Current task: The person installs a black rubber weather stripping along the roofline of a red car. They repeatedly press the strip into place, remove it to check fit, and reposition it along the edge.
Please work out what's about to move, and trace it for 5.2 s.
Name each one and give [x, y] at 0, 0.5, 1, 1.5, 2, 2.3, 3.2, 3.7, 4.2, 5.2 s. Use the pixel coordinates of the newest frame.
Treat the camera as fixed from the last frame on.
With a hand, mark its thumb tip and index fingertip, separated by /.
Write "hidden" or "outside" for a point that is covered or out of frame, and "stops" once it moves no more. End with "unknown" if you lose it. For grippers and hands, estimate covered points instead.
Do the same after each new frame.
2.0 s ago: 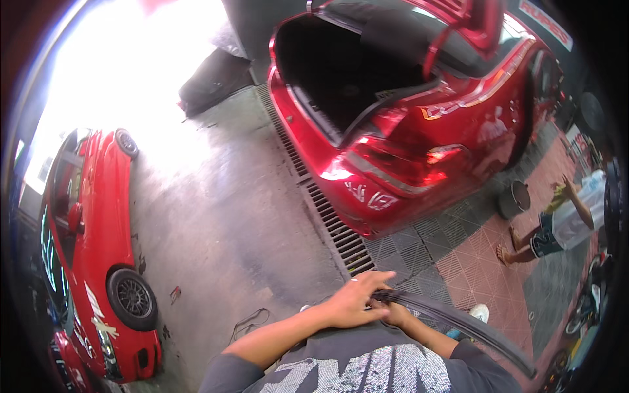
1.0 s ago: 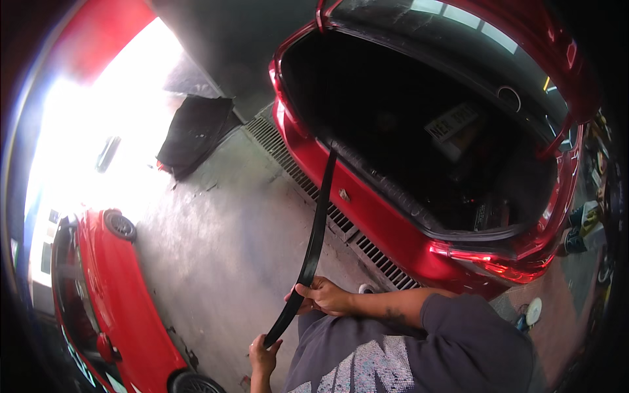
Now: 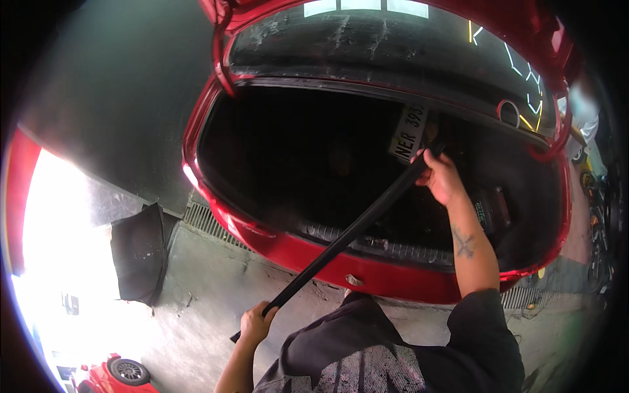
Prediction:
black rubber weather strip: [349, 234] [329, 196] [362, 179] [392, 164] stops
black rubber weather strip: hidden hidden hidden hidden [389, 196] [416, 203] [386, 321] [363, 351] outside outside
small yellow clip: hidden hidden hidden hidden hidden hidden [380, 363] [385, 392] outside outside
left hand: [276, 308]/[270, 306] [294, 170]/[290, 166] [337, 175]/[336, 161] [335, 213]/[333, 204] [376, 229]/[372, 229] [371, 288]/[364, 285] [377, 251]/[385, 267] [352, 311]/[364, 285] [331, 352]/[333, 311] [204, 374]/outside
right hand: [428, 150]/[420, 153] [370, 225]/[378, 221] [358, 254]/[367, 239] [356, 253]/[366, 239] [385, 235]/[383, 228] [403, 232]/[399, 238] outside outside outside outside

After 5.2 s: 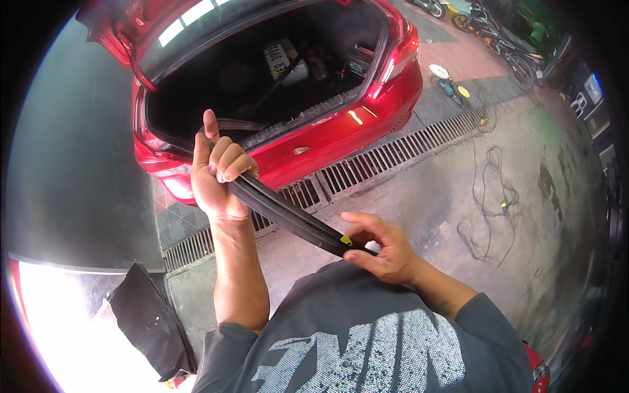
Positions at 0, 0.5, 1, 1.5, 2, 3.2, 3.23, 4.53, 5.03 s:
black rubber weather strip: [270, 204] [262, 209] [253, 192] [227, 190] [114, 272] [249, 271] [251, 271] [308, 254] [310, 251]
small yellow clip: [346, 240] [358, 219] [409, 204] [349, 228] stops
left hand: [197, 135]/[205, 113] [187, 141]/[193, 120] [211, 154]/[242, 129] [219, 169]/[233, 158] [147, 338]/[124, 249] [150, 279]/[161, 276] [153, 276]/[163, 273] [309, 274]/[280, 254] [325, 264]/[305, 264]
right hand: [347, 253]/[344, 225] [367, 205]/[358, 213] [405, 207]/[405, 200] [401, 225]/[406, 219] [274, 323]/[240, 290] [294, 273]/[298, 259] [294, 276]/[298, 262] [322, 258]/[331, 248] [319, 246]/[323, 237]

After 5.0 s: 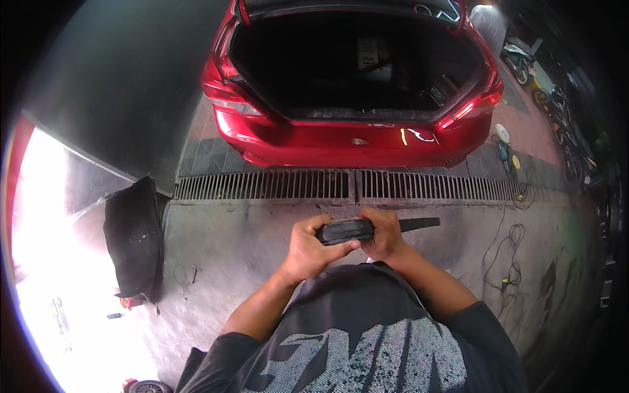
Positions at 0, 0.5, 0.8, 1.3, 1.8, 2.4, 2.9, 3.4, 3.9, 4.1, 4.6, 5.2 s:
black rubber weather strip: [347, 231] [369, 237] [362, 226] [379, 239] [363, 228] [381, 239] [393, 236] [368, 231] [331, 222] [305, 224] [283, 227] [214, 236]
left hand: [359, 248]/[338, 240] [328, 245]/[312, 252] [324, 238]/[310, 244] [358, 249]/[359, 250] [288, 248]/[272, 236] [312, 256]/[315, 254] [308, 264]/[301, 255] [237, 236]/[232, 241] [218, 227]/[219, 225] [242, 215]/[241, 214] [255, 217]/[254, 215] [107, 186]/[100, 183]
right hand: [353, 231]/[362, 225] [398, 238]/[411, 234] [383, 229]/[396, 228] [384, 240]/[394, 236] [444, 225]/[456, 219] [429, 218]/[444, 215] [519, 180]/[530, 186] [558, 179]/[563, 184] [521, 207]/[521, 204] [506, 223]/[511, 226] [456, 260]/[460, 261] [403, 262]/[409, 259]

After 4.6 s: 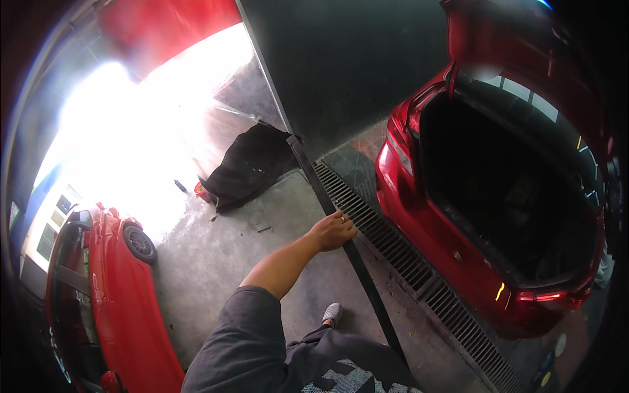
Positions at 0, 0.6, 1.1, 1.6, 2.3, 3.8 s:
black rubber weather strip: [356, 260] [313, 219] [276, 233] [301, 207] [323, 156] [402, 102]
left hand: [347, 236]/[348, 233] [280, 124]/[274, 116] [238, 150]/[247, 154] [216, 163]/[218, 168] [250, 158]/[249, 158] [345, 127]/[347, 132]
right hand: outside [397, 364]/[402, 367] [341, 332]/[347, 329] [360, 230]/[367, 227] [357, 123]/[353, 128] [409, 60]/[412, 60]

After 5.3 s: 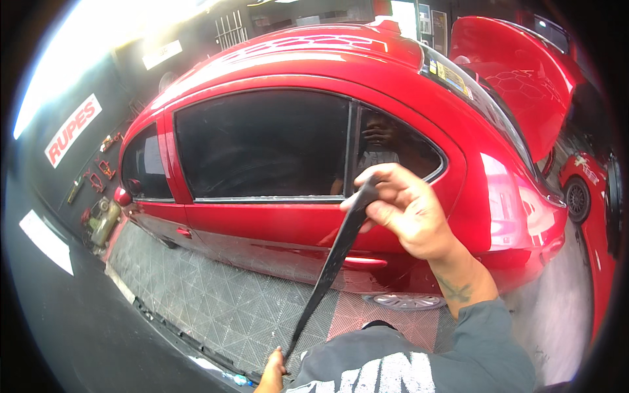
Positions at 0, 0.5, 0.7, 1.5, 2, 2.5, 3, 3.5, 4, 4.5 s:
black rubber weather strip: [332, 265] [276, 292] [212, 238] [167, 201] [169, 188] [228, 53] [279, 60] [279, 57] [263, 48] [269, 52]
left hand: [276, 344]/[278, 353] [277, 311]/[284, 305] [157, 225]/[174, 226] unknown
right hand: [367, 207]/[359, 183] [231, 281]/[243, 222] [244, 331]/[244, 313] [286, 326]/[292, 322] [410, 328]/[448, 309] [465, 57]/[477, 59] [396, 48]/[403, 42] [375, 48]/[368, 44] [308, 61]/[333, 41] [296, 65]/[327, 46]

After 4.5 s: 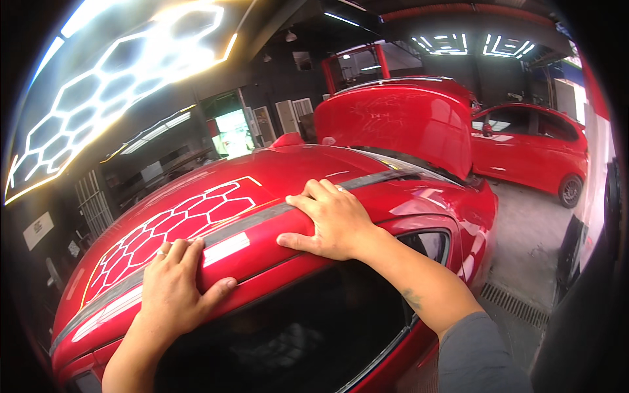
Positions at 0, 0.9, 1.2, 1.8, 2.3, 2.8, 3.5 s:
black rubber weather strip: [221, 234] [303, 211] [306, 211] [315, 196] [307, 201] [348, 185] [355, 178]
left hand: [229, 282]/[194, 241] [127, 282]/[125, 284] [129, 279]/[126, 284] [283, 235]/[261, 217] [253, 231]/[250, 218] [347, 205]/[338, 194] [382, 202]/[384, 188]
right hand: [281, 241]/[296, 196] [422, 185]/[410, 171] [421, 188]/[411, 177] [400, 191]/[391, 185] [397, 190]/[391, 185] [402, 186]/[396, 186] [398, 183]/[389, 177]

